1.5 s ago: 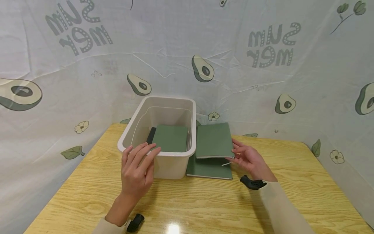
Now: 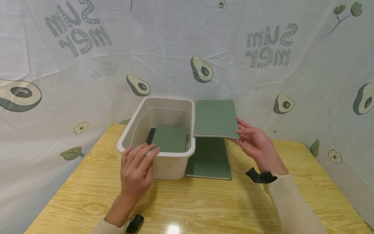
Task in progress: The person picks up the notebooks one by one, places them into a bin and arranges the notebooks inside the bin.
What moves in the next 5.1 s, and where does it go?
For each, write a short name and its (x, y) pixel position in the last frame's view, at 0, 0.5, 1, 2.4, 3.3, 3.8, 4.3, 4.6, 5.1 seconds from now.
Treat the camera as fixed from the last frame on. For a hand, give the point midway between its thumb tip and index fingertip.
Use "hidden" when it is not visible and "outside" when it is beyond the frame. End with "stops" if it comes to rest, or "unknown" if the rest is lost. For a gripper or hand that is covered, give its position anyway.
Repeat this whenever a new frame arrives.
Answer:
small green notebook with ribbon: (216, 119) (214, 119) (208, 121) (184, 120) (172, 121) (168, 121) (168, 126) (169, 130) (166, 137)
right hand: (232, 124) (229, 124) (224, 125) (200, 121) (182, 118) (178, 117) (177, 119) (177, 120) (171, 119)

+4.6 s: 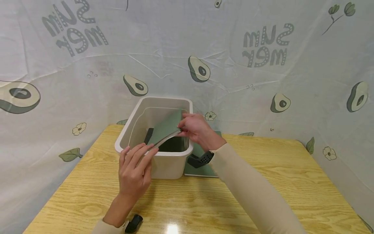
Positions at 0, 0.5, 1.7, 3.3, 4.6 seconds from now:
small green notebook with ribbon: (167, 130) (164, 137) stops
right hand: (175, 120) (169, 118) (167, 117) (218, 130) (205, 151)

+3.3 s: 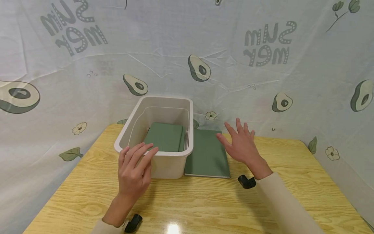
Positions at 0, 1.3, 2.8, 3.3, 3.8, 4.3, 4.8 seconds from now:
right hand: (218, 129) (205, 151) (203, 156) (211, 149) (220, 151) stops

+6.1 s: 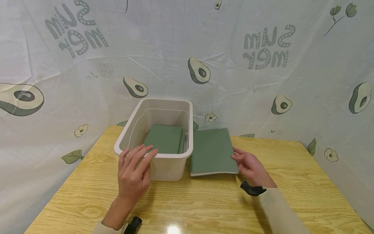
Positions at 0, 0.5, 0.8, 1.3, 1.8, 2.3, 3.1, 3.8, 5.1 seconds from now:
large green notebook: (213, 151) (217, 147) (218, 142) (222, 134) (225, 127) (225, 120) (221, 113) (209, 117) (178, 122)
right hand: (229, 151) (232, 146) (235, 142) (241, 135) (244, 129) (246, 123) (243, 115) (230, 117) (194, 116)

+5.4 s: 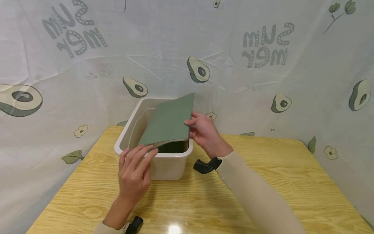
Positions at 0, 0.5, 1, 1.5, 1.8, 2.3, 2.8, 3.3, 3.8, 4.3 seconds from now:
large green notebook: (169, 123) (159, 124) (157, 125) (158, 128) (162, 136) stops
right hand: (182, 115) (171, 117) (167, 119) (169, 126) (166, 125) (163, 121) (157, 123) (162, 127) unknown

